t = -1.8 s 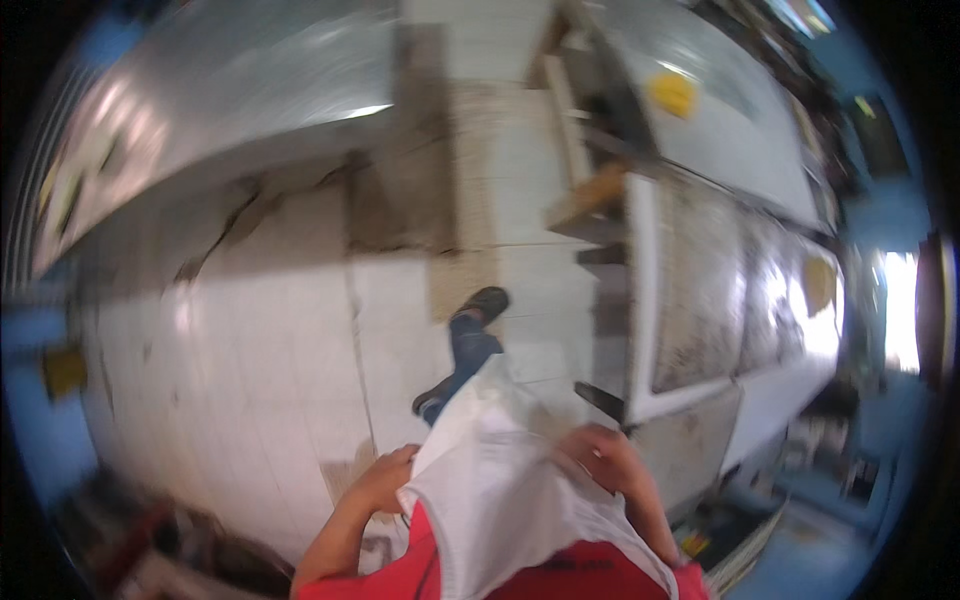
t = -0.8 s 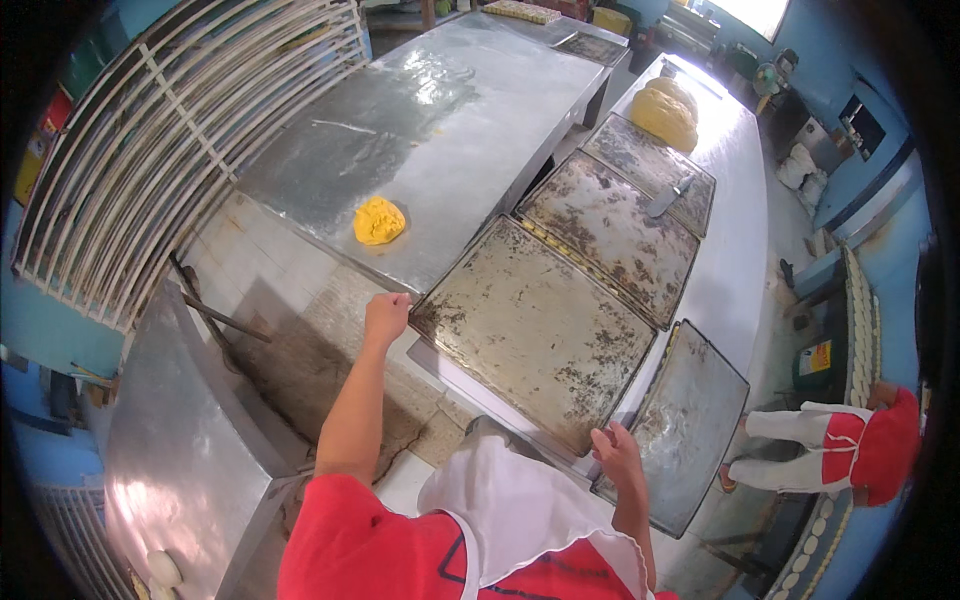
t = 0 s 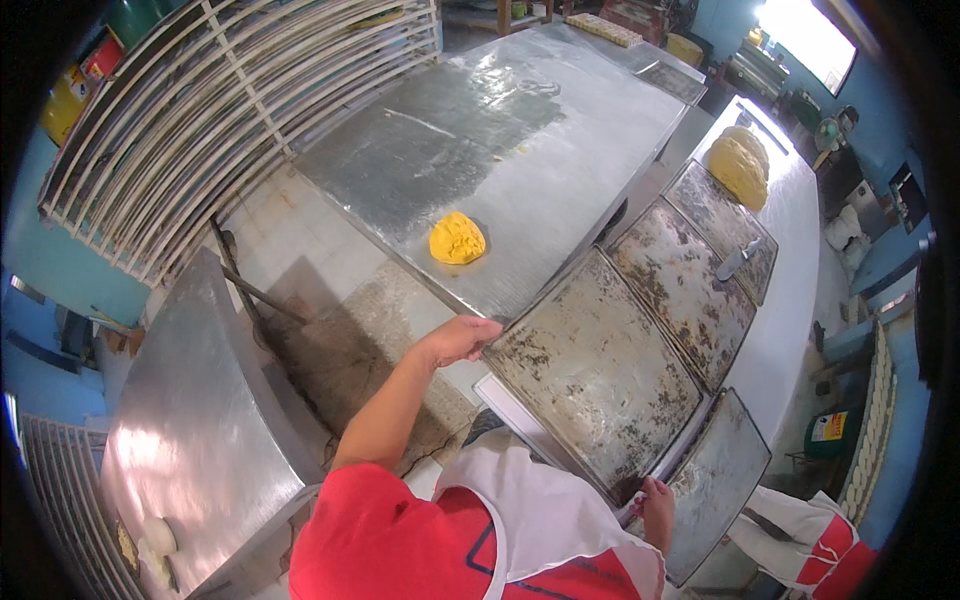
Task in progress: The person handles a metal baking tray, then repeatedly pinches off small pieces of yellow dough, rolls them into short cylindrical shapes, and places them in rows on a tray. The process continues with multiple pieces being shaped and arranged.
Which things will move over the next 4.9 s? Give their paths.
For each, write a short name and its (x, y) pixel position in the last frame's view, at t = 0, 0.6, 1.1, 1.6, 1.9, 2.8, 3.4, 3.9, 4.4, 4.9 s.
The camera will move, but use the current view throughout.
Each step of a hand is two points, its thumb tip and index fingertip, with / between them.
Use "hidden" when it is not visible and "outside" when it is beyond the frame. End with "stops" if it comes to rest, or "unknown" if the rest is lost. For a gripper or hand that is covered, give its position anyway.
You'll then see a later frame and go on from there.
stained metal baking tray: (595, 372) (595, 385) (582, 393) (568, 401) (587, 407) (681, 558) (728, 518) (766, 466) (788, 395) (781, 330)
left hand: (497, 327)/(506, 332) (506, 312)/(496, 320) (491, 316)/(486, 332) (470, 317)/(467, 326) (476, 322)/(476, 333) (682, 493)/(668, 500) (709, 499)/(696, 508) (751, 438)/(739, 451) (779, 355)/(769, 372) (772, 307)/(769, 323)
right hand: (648, 477)/(641, 480) (666, 442)/(653, 458) (670, 452)/(649, 465) (655, 458)/(630, 463) (671, 483)/(642, 487) outside (778, 560)/(762, 560) (818, 493)/(800, 503) (838, 417)/(823, 429) (825, 328)/(823, 344)

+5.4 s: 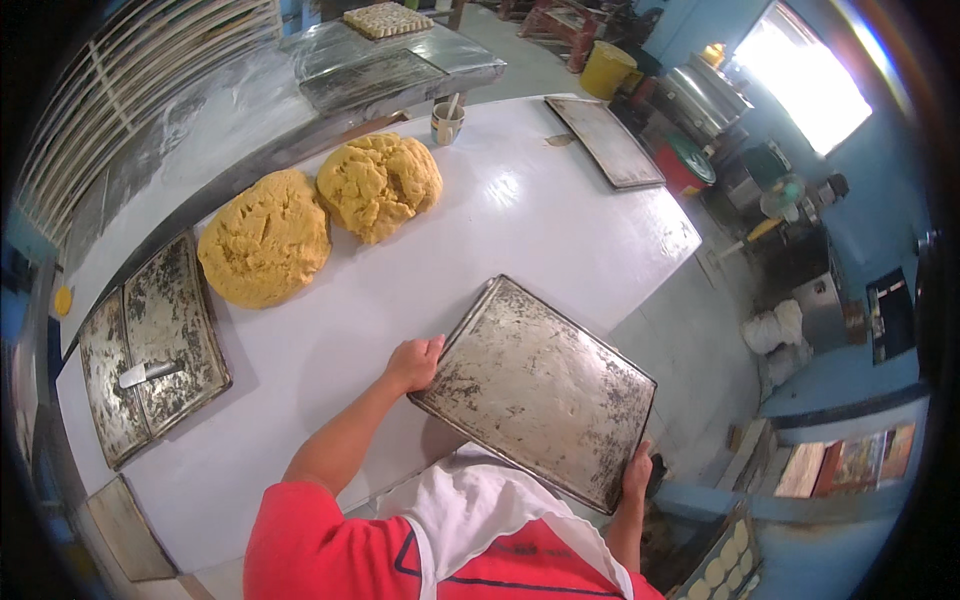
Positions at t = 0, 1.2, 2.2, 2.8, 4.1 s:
stained metal baking tray: (537, 390) (577, 270) (659, 168) (579, 235) (591, 135)
left hand: (439, 337)/(430, 360) (430, 423)/(428, 423) (459, 317)/(470, 316) (561, 254)/(565, 249) (505, 528)/(509, 532)
right hand: (647, 438)/(632, 458) (640, 328)/(630, 333) (686, 295)/(694, 273) (693, 296)/(717, 274) (619, 165)/(610, 170)

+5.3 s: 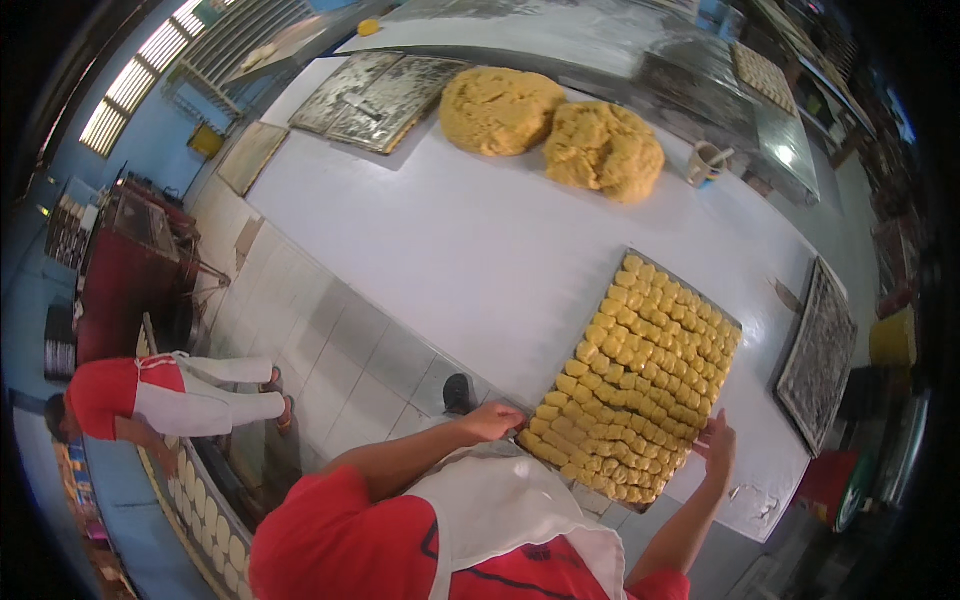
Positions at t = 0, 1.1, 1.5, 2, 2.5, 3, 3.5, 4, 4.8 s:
tray of yellow dough pieces: (633, 378) (588, 433) (566, 412) (574, 400) stops
left hand: (522, 417)/(524, 422) (550, 497)/(548, 481) (564, 474)/(548, 457) (578, 530)/(568, 513) (639, 509)/(634, 489) (613, 519)/(614, 498) (647, 534)/(642, 517) (668, 575)/(653, 566) outside
right hand: (722, 408)/(699, 421) (697, 437)/(696, 416) (676, 569)/(670, 564) (674, 584)/(670, 579) (717, 559)/(709, 562) (654, 582)/(645, 584) (758, 535)/(751, 533) (775, 503)/(770, 497) (782, 550)/(780, 546)

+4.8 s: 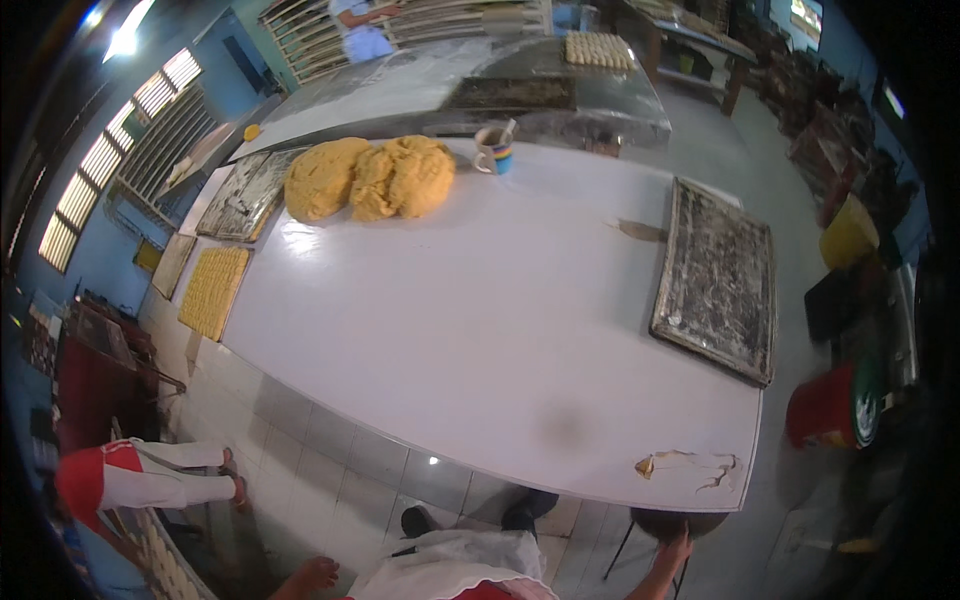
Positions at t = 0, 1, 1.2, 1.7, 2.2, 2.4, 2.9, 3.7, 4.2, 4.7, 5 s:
round wooden stool: (678, 522) (339, 430) (320, 417) (323, 428) (324, 431) (330, 437) (338, 451) hidden hidden hidden hidden
left hand: (337, 563)/(342, 563) (308, 557)/(314, 559) (311, 563)/(317, 566) (352, 555)/(350, 553) (322, 467)/(320, 466) (335, 464)/(336, 470) (354, 479)/(368, 482) (310, 460)/(324, 474) (242, 370)/(240, 370) (222, 343)/(219, 340) (214, 341)/(217, 340)
right hand: (686, 522)/(688, 517) (385, 442)/(397, 443) (361, 426)/(368, 429) (367, 482)/(368, 470) (433, 363)/(441, 353) (430, 391)/(440, 379) (418, 362)/(427, 359) (298, 306)/(297, 301) (294, 311)/(291, 302) (300, 330)/(297, 320) (319, 334)/(322, 325)

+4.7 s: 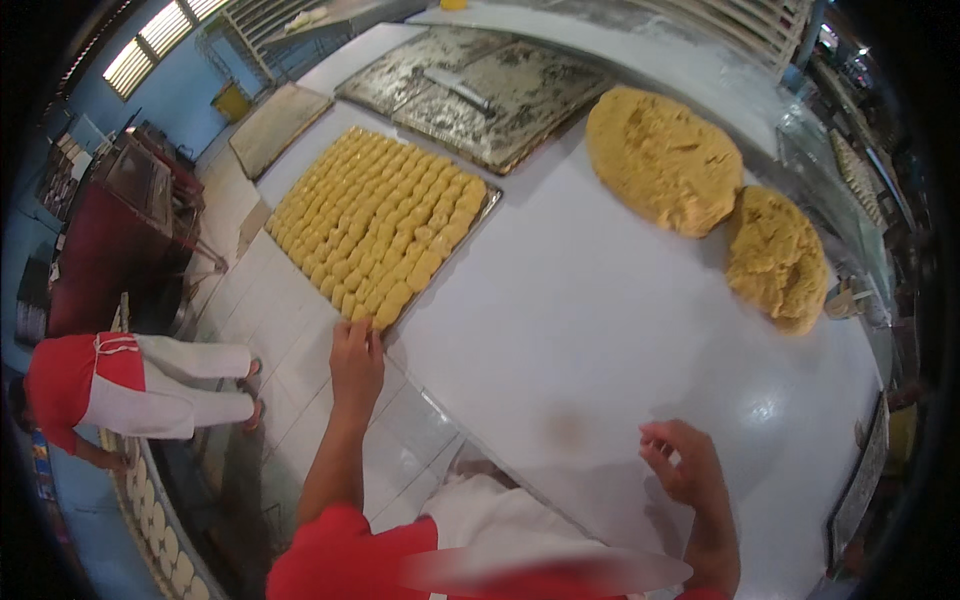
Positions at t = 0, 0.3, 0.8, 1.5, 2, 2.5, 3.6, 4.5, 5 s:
small round piece of yellow dough: (365, 318) (363, 331) (652, 424) (658, 424) (663, 436) (666, 430) stops
left hand: (376, 333)/(369, 322) (365, 334)/(368, 327) (647, 430)/(653, 420) (614, 470)/(639, 442) (624, 472)/(656, 430) (628, 465)/(658, 420) (634, 452)/(656, 424) (590, 438)/(610, 415) (595, 428)/(615, 404)
right hand: (648, 450)/(646, 429) (671, 463)/(675, 448) (644, 439)/(656, 414) (663, 399)/(685, 380) (669, 375)/(694, 352) (670, 375)/(693, 350) (779, 356)/(790, 352) (770, 329)/(810, 322) (765, 322)/(798, 316)

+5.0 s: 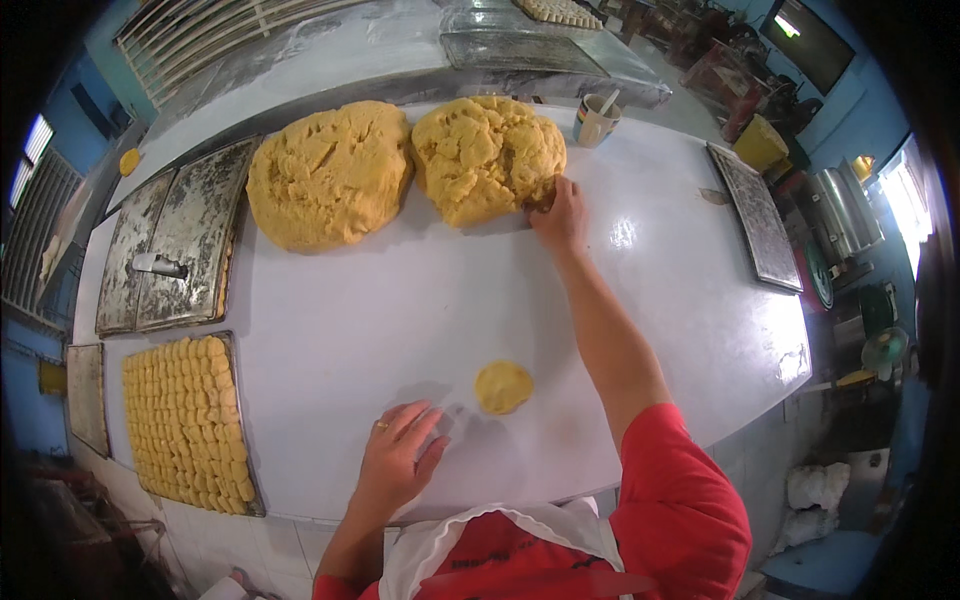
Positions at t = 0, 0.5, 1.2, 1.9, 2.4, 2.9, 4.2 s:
elongated lump of yellow dough: hidden hidden (541, 201) (538, 282) (499, 276) (487, 323) (389, 362)
left hand: (442, 442)/(437, 415) (439, 453)/(431, 427) (423, 450)/(417, 423) (414, 448)/(407, 419) (407, 445)/(396, 414) (466, 342)/(469, 313) (400, 406)/(381, 366)
right hand: (529, 211)/(556, 177) (523, 210)/(544, 172) (532, 217)/(538, 191) (530, 297)/(545, 263) (494, 286)/(504, 266) (484, 344)/(474, 308) (404, 391)/(398, 345)

